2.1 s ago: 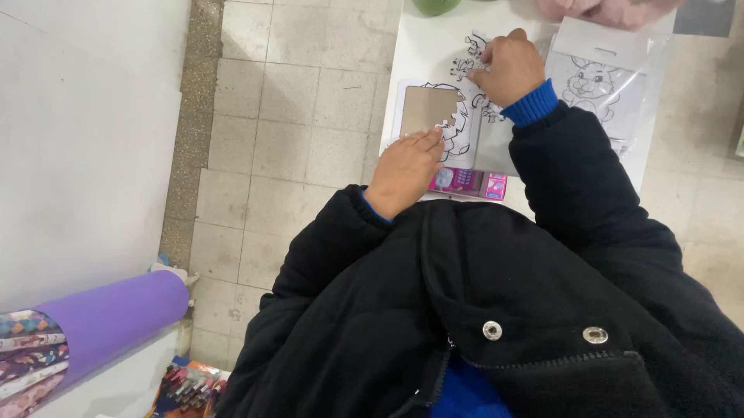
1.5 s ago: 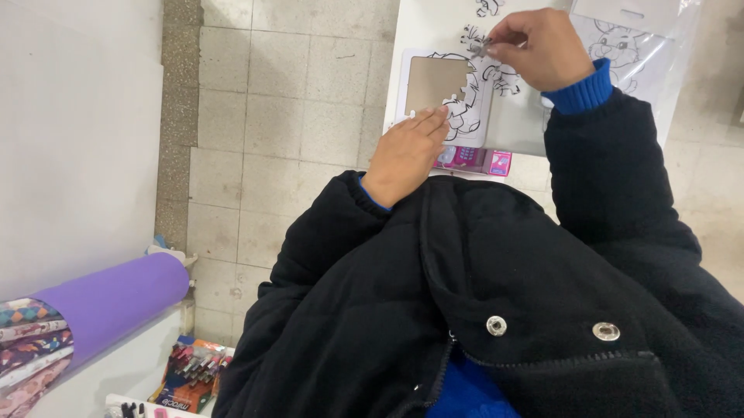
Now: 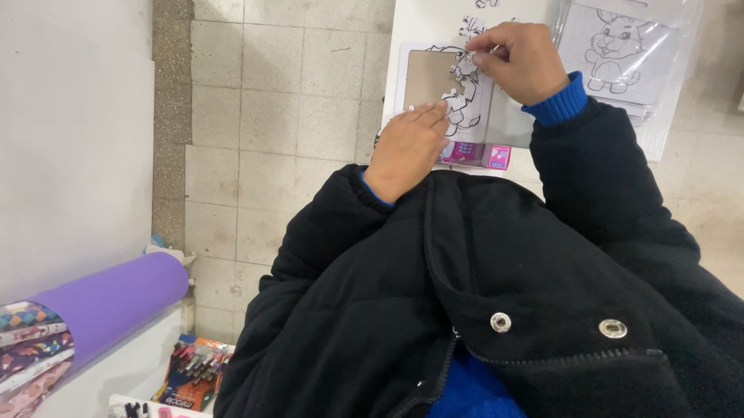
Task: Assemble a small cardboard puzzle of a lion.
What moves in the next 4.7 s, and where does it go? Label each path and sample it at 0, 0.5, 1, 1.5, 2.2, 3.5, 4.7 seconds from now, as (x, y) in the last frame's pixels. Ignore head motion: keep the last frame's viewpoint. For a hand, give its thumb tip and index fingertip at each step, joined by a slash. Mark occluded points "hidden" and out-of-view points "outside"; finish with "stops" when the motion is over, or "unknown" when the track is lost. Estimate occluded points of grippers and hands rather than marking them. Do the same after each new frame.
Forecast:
white puzzle piece with dense black lines: (465, 66) (508, 46) hidden hidden hidden hidden (505, 38)
lion ear puzzle piece: hidden (490, 53) (490, 53) (485, 53) (485, 52) (454, 67) (455, 73)
left hand: (444, 143)/(445, 123) (446, 144)/(446, 125) (446, 145)/(447, 126) (445, 144)/(447, 123) (445, 143)/(447, 124) (446, 145)/(445, 130) (443, 103)/(459, 65)
right hand: (477, 58)/(473, 46) (503, 48)/(511, 28) (486, 76)/(496, 46) (481, 75)/(490, 46) (495, 46)/(500, 39) (457, 66)/(463, 54) (472, 123)/(457, 95)

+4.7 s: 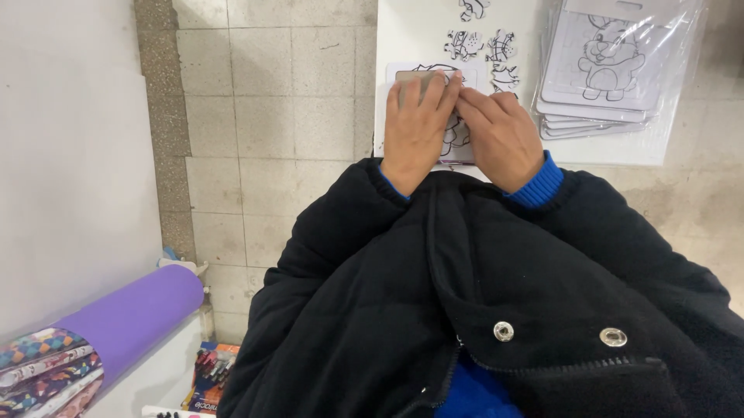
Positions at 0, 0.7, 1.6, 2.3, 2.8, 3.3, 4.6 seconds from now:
white puzzle piece with long mane lines: (505, 75) (505, 75) (505, 75) (507, 84) (463, 101) (465, 96) (505, 69)
left hand: (443, 109)/(456, 71) (446, 116)/(449, 83) (448, 116)/(455, 80) (410, 119)/(424, 87) (455, 121)/(453, 85) (440, 115)/(440, 80) (428, 141)/(437, 120)
right hand: (473, 129)/(456, 102) (475, 133)/(460, 106) (480, 128)/(466, 109) (507, 82)/(517, 62) (476, 98)/(467, 84) (478, 90)/(474, 76) (518, 70)/(516, 58)

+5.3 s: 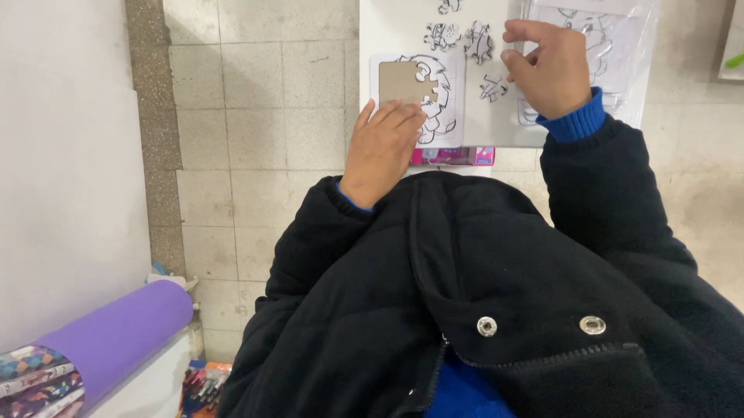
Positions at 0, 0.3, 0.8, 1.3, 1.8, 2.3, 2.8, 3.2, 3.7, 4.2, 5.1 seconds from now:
dotted lion muzzle puzzle piece: (449, 35) (449, 35) (453, 42) (445, 91) (427, 94) (444, 65) hidden hidden hidden hidden hidden
lion forehead puzzle piece: (435, 35) (435, 35) (435, 35) (435, 35) (435, 35) (435, 35) (435, 35) (442, 35) (392, 79) stops
right hand: (508, 55)/(513, 31) (476, 45)/(493, 10) (452, 55)/(472, 35) (465, 85)/(466, 79) (440, 85)/(431, 77) (459, 57)/(452, 49) (467, 31)/(479, 20) (445, 44)/(460, 28) (405, 75)/(405, 61) (406, 92)/(406, 62) (402, 90)/(410, 71)

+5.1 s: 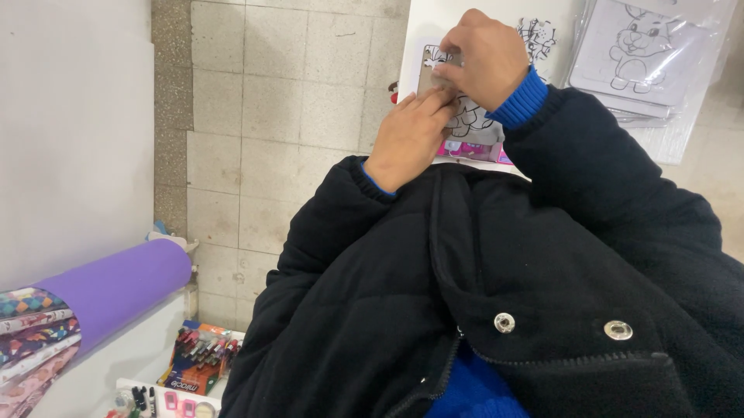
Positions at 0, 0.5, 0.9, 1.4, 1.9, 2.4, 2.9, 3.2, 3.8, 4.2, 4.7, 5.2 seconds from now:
lion forehead puzzle piece: (437, 57) (436, 58) (439, 58) (467, 40) (465, 47) (458, 52) (455, 61) (455, 58) (461, 56) (458, 60) (464, 60) (463, 55)
left hand: (442, 130)/(456, 108) (442, 131)/(458, 105) (444, 131)/(458, 107) (445, 132)/(458, 106) (443, 131)/(456, 106) (445, 101)/(446, 76) (449, 56)/(449, 51) (450, 48)/(450, 44) (454, 51)/(457, 46) (439, 91)/(453, 73) (450, 91)/(459, 66) (444, 83)/(459, 56)
right hand: (438, 71)/(449, 51) (453, 66)/(463, 39) (435, 74)/(451, 49) (462, 47)/(462, 28) (465, 41)/(457, 33) (467, 41)/(461, 31) (485, 73)/(484, 62) (483, 72)/(481, 66) (490, 77)/(473, 62) (482, 94)/(469, 68) (475, 96)/(467, 72) (553, 39)/(569, 12)

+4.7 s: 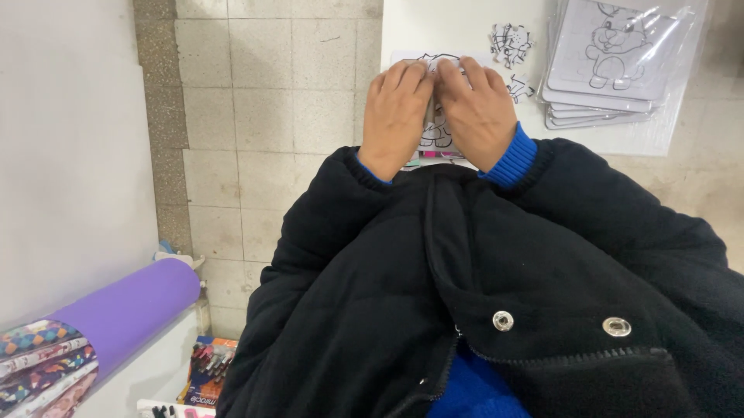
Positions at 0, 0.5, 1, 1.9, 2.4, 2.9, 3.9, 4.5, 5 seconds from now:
white puzzle piece with long mane lines: (515, 49) (515, 49) (518, 32) (474, 66) (421, 85) (429, 77) (459, 80) (445, 83) (445, 84)
left hand: (425, 97)/(431, 73) (417, 91)/(429, 63) (416, 109)/(429, 87) (410, 93)/(410, 73) (409, 84)/(412, 61) (416, 79)/(421, 66) (432, 96)/(434, 86) (422, 102)/(434, 79) (425, 103)/(434, 84)
right hand: (450, 101)/(440, 78) (523, 39)/(535, 11) (518, 31)/(521, 26) (480, 58)/(472, 46) (435, 80)/(430, 71) (452, 72)/(448, 57) (472, 77)/(461, 64) (455, 76)/(449, 64) (455, 81)/(449, 67)

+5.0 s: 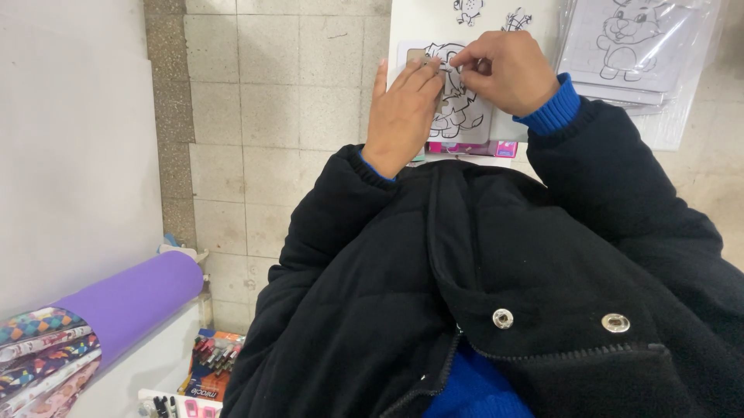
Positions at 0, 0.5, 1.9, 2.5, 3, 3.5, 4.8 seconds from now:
white puzzle piece with long mane lines: (452, 77) (454, 75) (514, 24) (507, 23) (509, 29) (509, 29) hidden
white puzzle piece with curved black lines: hidden hidden hidden hidden outside (515, 5) (464, 71)
left hand: (432, 96)/(441, 77) (432, 98)/(442, 77) (439, 102)/(448, 79) (443, 104)/(448, 82) (437, 109)/(444, 77) (440, 110)/(446, 87) (443, 115)/(446, 89)
right hand: (463, 74)/(457, 60) (464, 74)/(459, 59) (540, 17)/(537, 17) (514, 32)/(535, 8) outside (533, 14)/outside (469, 56)/(470, 49)

